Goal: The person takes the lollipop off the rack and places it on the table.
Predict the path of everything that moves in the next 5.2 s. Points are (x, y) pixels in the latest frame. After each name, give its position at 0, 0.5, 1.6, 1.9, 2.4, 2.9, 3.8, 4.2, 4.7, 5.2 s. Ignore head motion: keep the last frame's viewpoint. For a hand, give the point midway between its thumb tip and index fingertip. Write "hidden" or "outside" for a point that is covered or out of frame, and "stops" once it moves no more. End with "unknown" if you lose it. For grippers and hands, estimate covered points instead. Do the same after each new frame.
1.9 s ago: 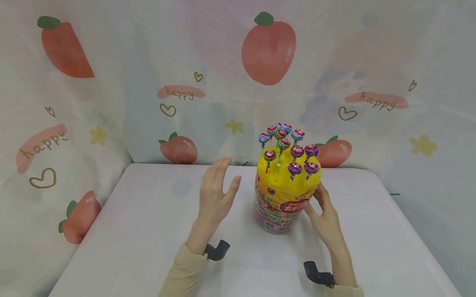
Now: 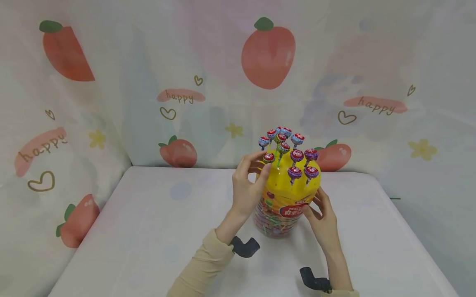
green lollipop with red stick: (269, 158) (266, 155) (243, 176) (240, 180) (241, 187) (238, 193) (236, 197) stops
left hand: (277, 160) (274, 156) (251, 176) (249, 180) (251, 185) (248, 190) (245, 195) (244, 194) (242, 189) (245, 179)

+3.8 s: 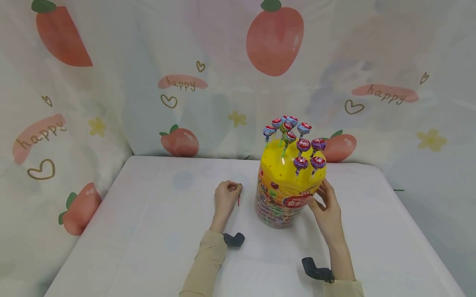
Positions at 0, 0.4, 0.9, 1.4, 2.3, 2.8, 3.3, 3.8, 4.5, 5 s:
purple lollipop: (300, 164) (300, 164) (300, 164) (300, 164) (300, 164) (300, 164) (300, 164) (301, 164) (299, 162) (271, 171)
left hand: (247, 187) (247, 186) (245, 180) (248, 170) (268, 170) (293, 168) (305, 165) (309, 164) (306, 164) (281, 171)

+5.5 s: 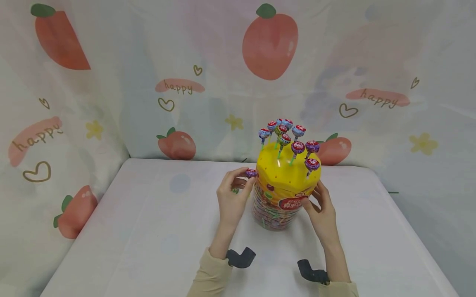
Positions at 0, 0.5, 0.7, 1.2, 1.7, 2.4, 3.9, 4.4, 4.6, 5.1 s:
purple lollipop: (251, 174) (237, 176) (233, 177) (228, 182) (225, 186) (226, 188) hidden (228, 191) stops
left hand: (259, 173) (246, 175) (242, 176) (237, 180) (236, 185) (235, 187) (243, 181) (252, 173) (256, 174) (283, 178)

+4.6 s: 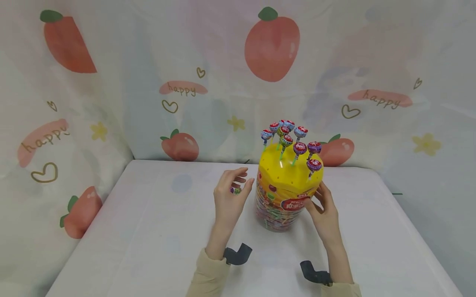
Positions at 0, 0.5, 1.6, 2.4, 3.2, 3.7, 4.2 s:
purple lollipop: (314, 167) (314, 167) (315, 166) (316, 166) (315, 163) (303, 166) (277, 171)
left hand: (259, 174) (285, 178) (323, 168) (323, 167) (321, 165) (310, 167) (284, 172)

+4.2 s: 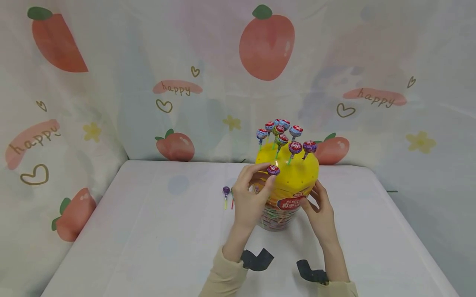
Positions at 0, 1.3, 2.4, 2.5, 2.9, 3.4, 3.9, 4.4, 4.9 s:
purple lollipop: (273, 171) (226, 177) (219, 187) (219, 187) (218, 188) stops
left hand: (280, 171) (235, 177) (228, 185) (228, 185) (227, 186) (226, 186) (226, 184) (231, 177) (234, 163)

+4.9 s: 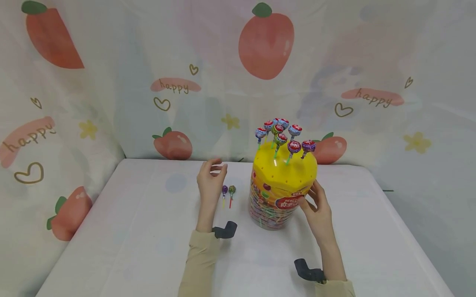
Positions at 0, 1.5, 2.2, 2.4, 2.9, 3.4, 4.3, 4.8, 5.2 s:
light blue lollipop: (260, 134) (260, 134) (263, 133) (263, 133) (263, 132) (260, 130) (237, 153) (226, 165) (219, 170)
left hand: (233, 162) (264, 133) (271, 134) (271, 134) (271, 133) (269, 131) (245, 154) (235, 165) (229, 170)

